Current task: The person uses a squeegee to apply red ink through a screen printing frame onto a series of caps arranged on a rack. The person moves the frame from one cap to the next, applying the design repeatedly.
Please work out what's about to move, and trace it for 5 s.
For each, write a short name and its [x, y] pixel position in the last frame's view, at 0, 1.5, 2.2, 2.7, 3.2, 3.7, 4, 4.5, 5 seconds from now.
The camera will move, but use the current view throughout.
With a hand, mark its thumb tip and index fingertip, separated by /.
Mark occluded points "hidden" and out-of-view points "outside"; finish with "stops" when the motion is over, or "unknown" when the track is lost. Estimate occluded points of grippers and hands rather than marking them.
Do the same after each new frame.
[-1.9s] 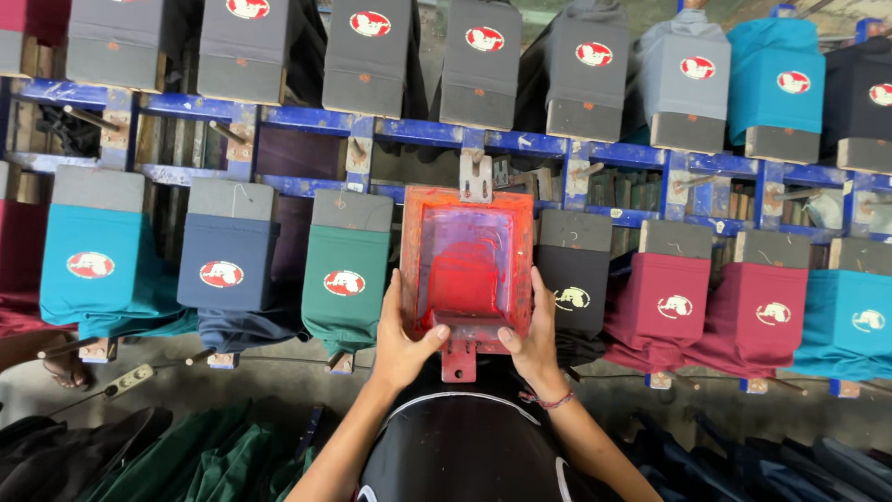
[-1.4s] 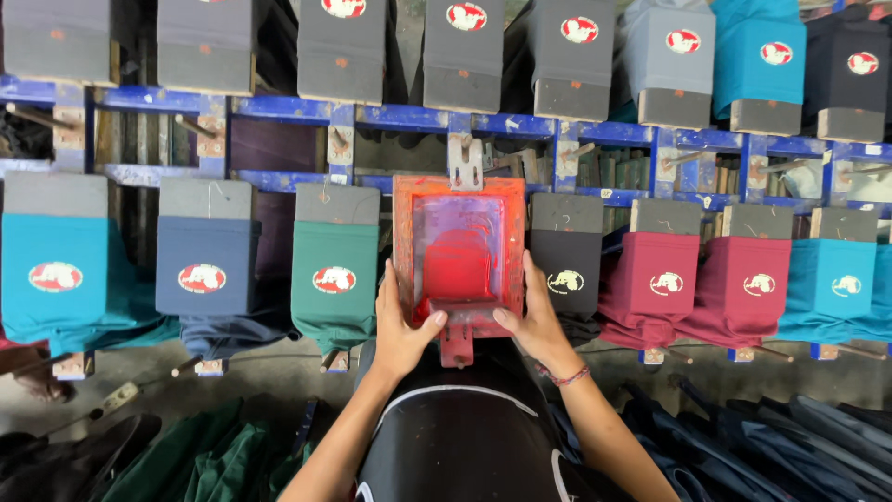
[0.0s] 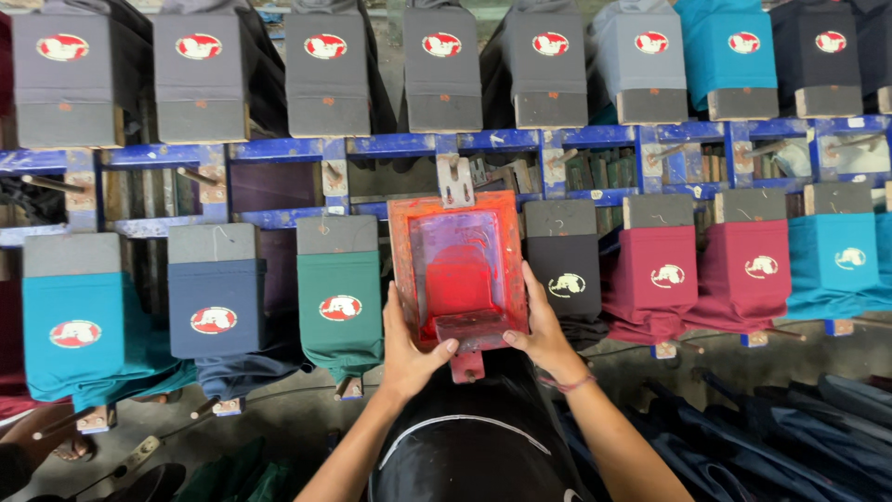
red screen printing frame: [459, 272] [581, 263] [578, 262] [577, 262] [651, 264] [694, 251] [688, 254] [691, 248] [695, 250]
ink-stained squeegee: [471, 328] [594, 314] [575, 298] [592, 319] [666, 319] [707, 298] [702, 301] [684, 266] [695, 306]
left hand: [461, 345]/[391, 281] [583, 321]/[506, 272] [581, 321]/[510, 271] [586, 328]/[506, 272] [646, 321]/[563, 267] [699, 297]/[615, 262] [691, 307]/[614, 264] [701, 310]/[619, 263] [712, 319]/[621, 261]
right hand: [495, 336]/[521, 266] [636, 313]/[642, 246] [602, 306]/[578, 302] [599, 354]/[593, 285] [729, 319]/[702, 257] [751, 285]/[738, 240] [757, 299]/[744, 244] [708, 283]/[687, 269] [717, 311]/[692, 294]

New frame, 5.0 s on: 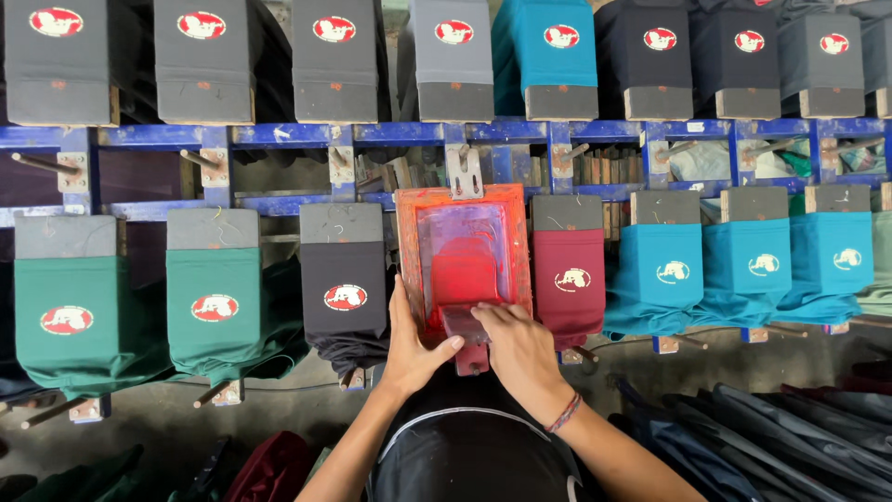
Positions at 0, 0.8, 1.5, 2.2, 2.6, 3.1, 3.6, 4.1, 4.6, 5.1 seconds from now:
red screen printing frame: [464, 262] [523, 276] [586, 261] stops
ink-stained squeegee: [474, 322] [535, 333] [600, 312] [584, 270] [616, 273] [610, 269] [576, 295] [599, 286] [578, 289] [580, 269]
left hand: [465, 339]/[396, 272] [513, 335]/[442, 277] [587, 319]/[511, 273] [575, 314]/[512, 267] [571, 309]/[512, 264] [555, 299]/[512, 265] [545, 299]/[518, 268] [549, 297]/[519, 267] [549, 296]/[517, 267] [569, 307]/[515, 269]
right hand: [496, 329]/[473, 310] [584, 334]/[589, 272] [642, 308]/[641, 250] [597, 284]/[583, 269] [618, 293]/[629, 277] [605, 287]/[624, 269] [600, 292]/[580, 292] [608, 282]/[595, 292] [607, 303]/[576, 295] [609, 282]/[580, 266]

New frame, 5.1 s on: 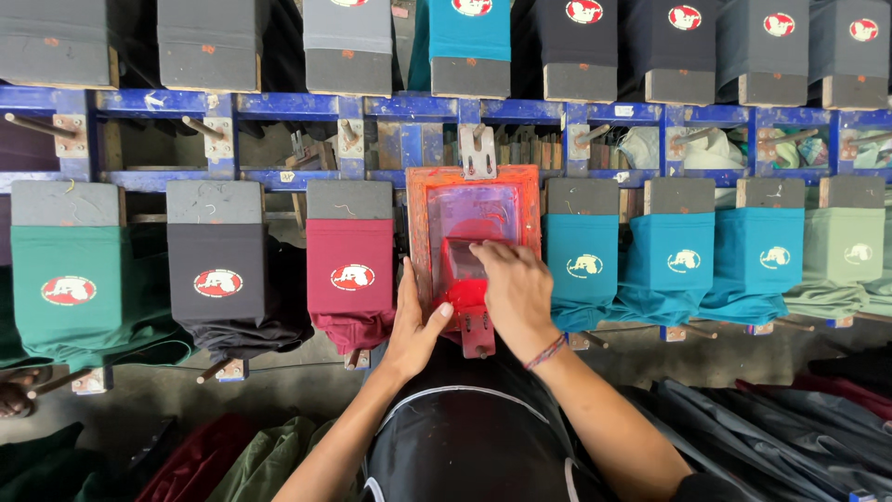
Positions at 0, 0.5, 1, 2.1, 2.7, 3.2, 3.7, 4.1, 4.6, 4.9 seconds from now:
red screen printing frame: [475, 248] [474, 246] [519, 266] [597, 244] [600, 246] [599, 243] [659, 256] [709, 243] stops
ink-stained squeegee: [475, 259] [487, 307] [540, 332] [604, 297] [590, 273] [610, 301] [672, 315] [725, 287] [721, 296] [719, 300]
left hand: [449, 300]/[406, 257] [472, 326]/[403, 257] [521, 347]/[440, 285] [593, 301]/[523, 254] [586, 297]/[528, 252] [604, 311]/[524, 251] [657, 315]/[574, 268] [728, 278]/[636, 251] [724, 294]/[637, 252] [709, 301]/[633, 257]
right hand: [504, 275]/[476, 256] [487, 343]/[547, 236] [584, 344]/[592, 259] [611, 326]/[649, 241] [616, 289]/[596, 277] [616, 333]/[614, 269] [735, 309]/[711, 251] [763, 266]/[749, 233] [767, 284]/[744, 237] [768, 298]/[751, 239]

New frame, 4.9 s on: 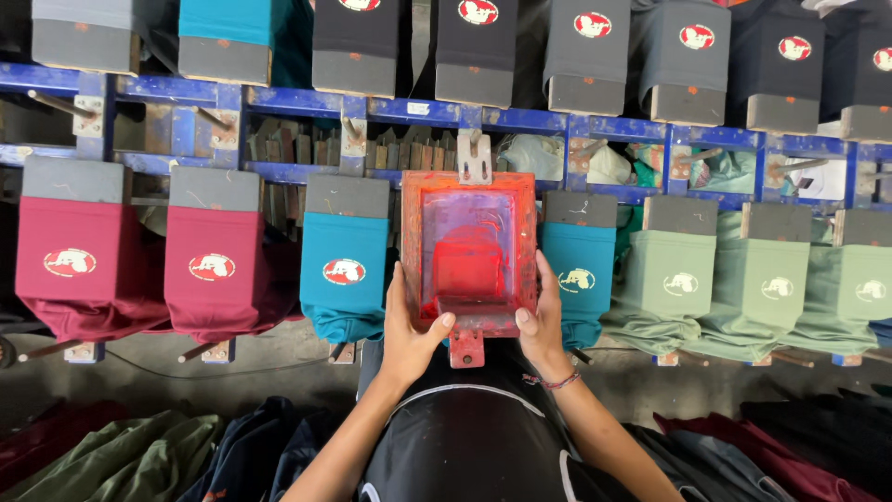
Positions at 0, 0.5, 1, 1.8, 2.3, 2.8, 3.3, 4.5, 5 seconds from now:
red screen printing frame: [468, 254] [465, 250] [465, 246] [511, 259] [589, 241] [596, 255] [592, 256] [614, 261] [706, 254]
ink-stained squeegee: [477, 314] [467, 279] [467, 270] [520, 324] [600, 293] [608, 312] [586, 267] [626, 323] [716, 296]
left hand: [455, 314]/[395, 261] [447, 305]/[394, 255] [449, 313]/[397, 256] [498, 331]/[425, 259] [592, 295]/[515, 252] [600, 325]/[520, 262] [588, 316]/[518, 261] [623, 339]/[541, 265] [738, 293]/[632, 258]
right hand: [516, 315]/[540, 251] [485, 297]/[475, 292] [492, 281]/[469, 265] [569, 323]/[578, 259] [635, 278]/[642, 241] [657, 311]/[656, 250] [605, 299]/[586, 280] [676, 340]/[675, 257] [755, 282]/[751, 247]

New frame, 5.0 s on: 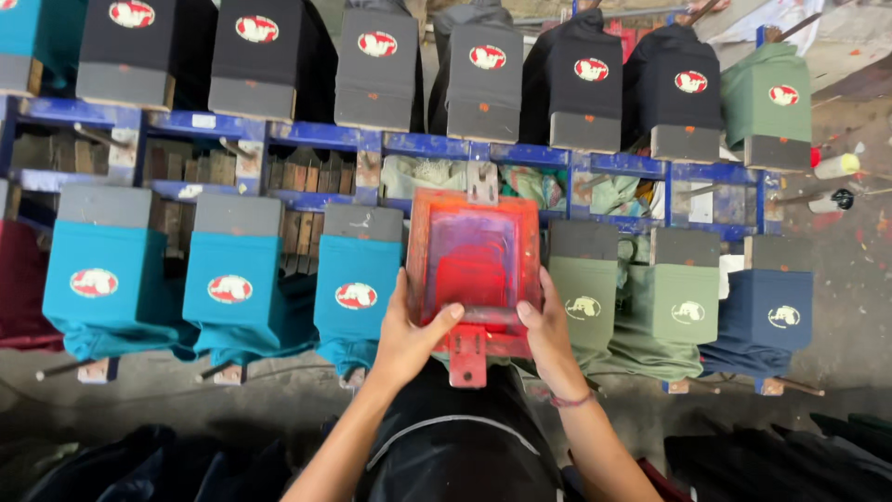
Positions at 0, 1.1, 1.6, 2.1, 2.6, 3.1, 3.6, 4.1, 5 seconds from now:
red screen printing frame: [472, 272] [476, 276] [476, 277] [475, 275] [541, 295] [597, 279] stops
ink-stained squeegee: [482, 317] [477, 330] [480, 292] [485, 334] [550, 354] [608, 330] [612, 342] [593, 319] [607, 340]
left hand: [467, 311]/[404, 275] [470, 339]/[406, 281] [460, 334]/[410, 279] [470, 347]/[406, 279] [527, 346]/[456, 290] [594, 322]/[524, 283] [594, 341]/[524, 289] [593, 331]/[525, 284] [604, 355]/[526, 286]
right hand: [521, 302]/[542, 267] [486, 354]/[480, 304] [507, 314]/[485, 302] [481, 381]/[501, 288] [602, 348]/[598, 290] [643, 312]/[646, 272] [660, 326]/[649, 280] [606, 328]/[600, 324] [613, 366]/[604, 323]

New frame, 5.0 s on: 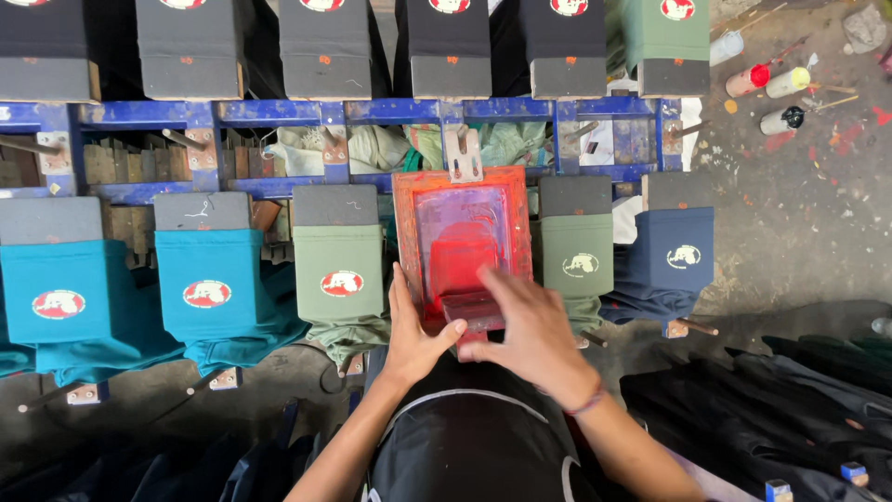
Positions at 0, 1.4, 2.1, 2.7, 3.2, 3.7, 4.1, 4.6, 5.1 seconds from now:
red screen printing frame: [463, 250] [601, 236] [595, 240] [592, 242] [592, 238] [603, 239] [724, 243] [707, 237] [708, 235]
ink-stained squeegee: [475, 310] [617, 275] [610, 293] [599, 281] [601, 296] [620, 296] [740, 290] [720, 286] [691, 268]
left hand: [468, 327]/[392, 261] [603, 268]/[524, 247] [591, 303]/[520, 258] [588, 300]/[519, 257] [604, 319]/[521, 254] [625, 321]/[538, 260] [773, 284]/[654, 240] [721, 300]/[640, 254] [718, 298]/[635, 247]
right hand: [484, 336]/[471, 293] [653, 254]/[647, 215] [663, 292]/[657, 227] [616, 280]/[597, 271] [621, 302]/[601, 291] [657, 312]/[658, 237] [784, 273]/[758, 234] [761, 287]/[747, 231] [710, 281]/[697, 272]

